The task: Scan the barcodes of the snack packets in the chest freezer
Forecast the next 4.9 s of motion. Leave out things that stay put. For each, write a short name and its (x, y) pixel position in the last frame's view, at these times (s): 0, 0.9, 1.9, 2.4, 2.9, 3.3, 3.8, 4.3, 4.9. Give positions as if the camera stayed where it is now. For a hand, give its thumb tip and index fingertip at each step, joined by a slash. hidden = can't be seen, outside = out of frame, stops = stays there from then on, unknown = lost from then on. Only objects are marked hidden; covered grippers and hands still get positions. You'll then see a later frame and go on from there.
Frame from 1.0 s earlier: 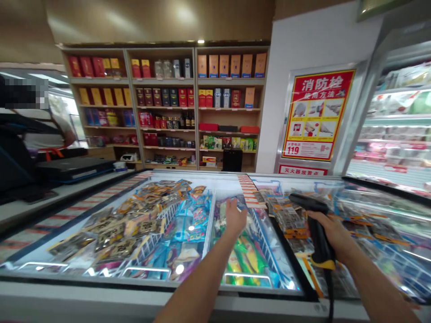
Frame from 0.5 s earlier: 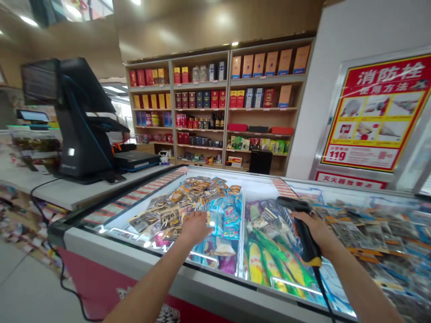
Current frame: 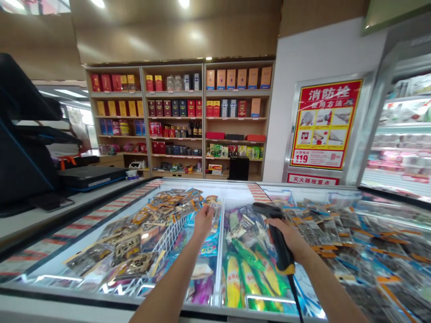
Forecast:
black and yellow barcode scanner: (277, 236) (273, 236) (278, 236) (281, 238) (276, 243) (272, 252) (271, 253) (270, 255) (248, 238)
small clear snack packet: (211, 209) (229, 215) (223, 227) (235, 223) (221, 212) (211, 204) (209, 203) (209, 204) (200, 200)
left hand: (212, 209)/(214, 213) (228, 219)/(229, 211) (222, 227)/(210, 223) (235, 228)/(228, 224) unknown
right hand: (268, 220)/(267, 228) (268, 221)/(262, 224) (271, 220)/(268, 226) (274, 221)/(269, 225) (268, 226)/(265, 232) (261, 234)/(262, 243) (260, 235)/(264, 250) (258, 238)/(261, 253) (239, 225)/(242, 233)

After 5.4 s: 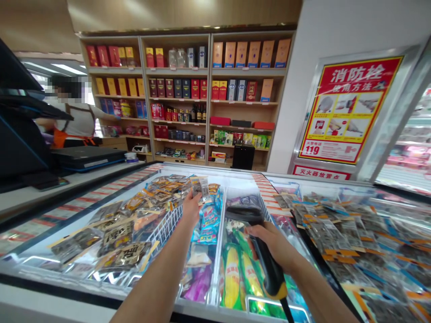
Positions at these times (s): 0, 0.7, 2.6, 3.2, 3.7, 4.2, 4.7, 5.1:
black and yellow barcode scanner: (261, 249) (274, 231) (335, 243) (295, 236) (307, 237) (327, 245) stops
left hand: (203, 194)/(201, 189) (207, 196)/(203, 192) (207, 203)/(203, 194) (162, 218)/(152, 212) unknown
right hand: (249, 228)/(248, 237) (263, 216)/(266, 224) (321, 221)/(326, 237) (282, 216)/(285, 227) (293, 217)/(296, 227) (312, 222)/(313, 233) (314, 225)/(314, 235) (314, 224)/(312, 232)

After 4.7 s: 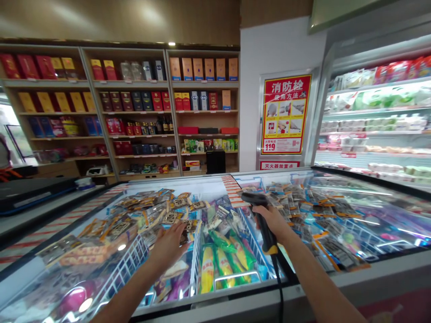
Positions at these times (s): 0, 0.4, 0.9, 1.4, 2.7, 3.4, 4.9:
black and yellow barcode scanner: (263, 221) (262, 220) (256, 218) (246, 208) (230, 239) (232, 239) (228, 231)
small clear snack packet: hidden (180, 216) (189, 205) hidden (187, 198) (186, 199) (183, 199)
left hand: (183, 240)/(185, 224) (176, 227)/(179, 216) (189, 208)/(190, 210) unknown
right hand: (254, 208)/(255, 216) (253, 207)/(254, 213) (249, 204)/(250, 212) (244, 198)/(239, 202) (221, 224)/(222, 235) (223, 224)/(225, 234) (219, 218)/(220, 228)

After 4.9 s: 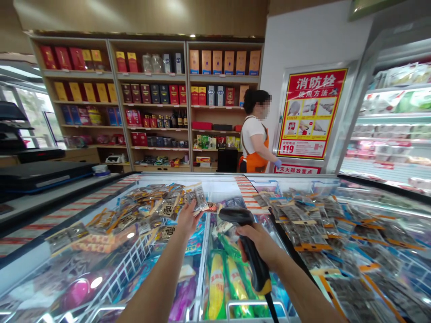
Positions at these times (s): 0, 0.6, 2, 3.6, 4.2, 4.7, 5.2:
black and yellow barcode scanner: (250, 247) (249, 249) (246, 250) (247, 255) (246, 255) (245, 252) (242, 235)
small clear snack packet: (195, 197) (195, 198) (190, 198) (183, 197) (183, 197) (183, 198) (186, 196)
left hand: (196, 200)/(195, 199) (194, 200)/(194, 198) (191, 199)/(191, 197) (185, 198)/(185, 198) stops
right hand: (238, 228)/(239, 240) (236, 230)/(238, 240) (236, 228)/(238, 245) (234, 235)/(236, 250) (234, 234)/(236, 252) (233, 234)/(236, 248) (227, 219)/(230, 228)

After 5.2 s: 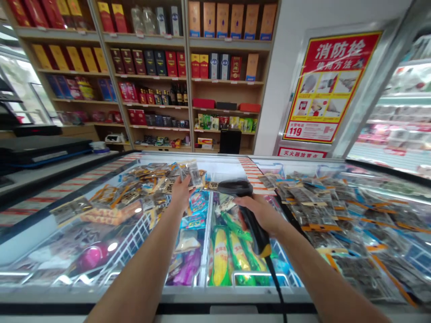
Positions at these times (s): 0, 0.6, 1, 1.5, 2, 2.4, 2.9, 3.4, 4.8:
black and yellow barcode scanner: (249, 214) (245, 225) (243, 226) (249, 229) (251, 211) (263, 216) (261, 190) (257, 216) (306, 209)
small clear snack packet: (189, 174) (188, 175) (187, 175) (186, 174) (190, 175) (188, 175) (190, 173) (184, 174) (206, 175)
left hand: (190, 175)/(188, 174) (189, 176)/(188, 173) (189, 175)/(188, 172) (188, 175)/(186, 172) (188, 175)/(182, 171) (188, 175)/(186, 171) (188, 175)/(184, 171) (186, 174)/(185, 171) (206, 177)/(202, 175)
right hand: (234, 198)/(236, 206) (231, 207)/(235, 220) (230, 212)/(235, 225) (237, 215)/(242, 234) (236, 193)/(241, 208) (250, 191)/(245, 203) (245, 172)/(249, 184) (241, 192)/(239, 208) (289, 190)/(287, 199)

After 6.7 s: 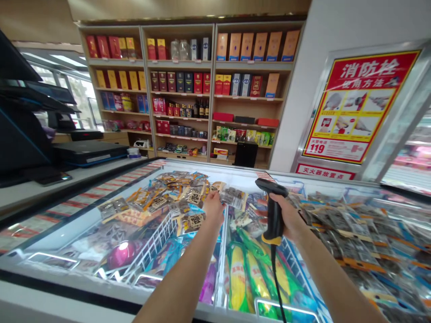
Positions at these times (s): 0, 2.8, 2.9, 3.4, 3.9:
black and yellow barcode scanner: (274, 210) (271, 215) (264, 230) (260, 241) (261, 240)
right hand: (269, 196)/(266, 198) (265, 202)/(261, 201) (258, 214)/(254, 217) (248, 221)/(249, 230) (250, 218)/(250, 229)

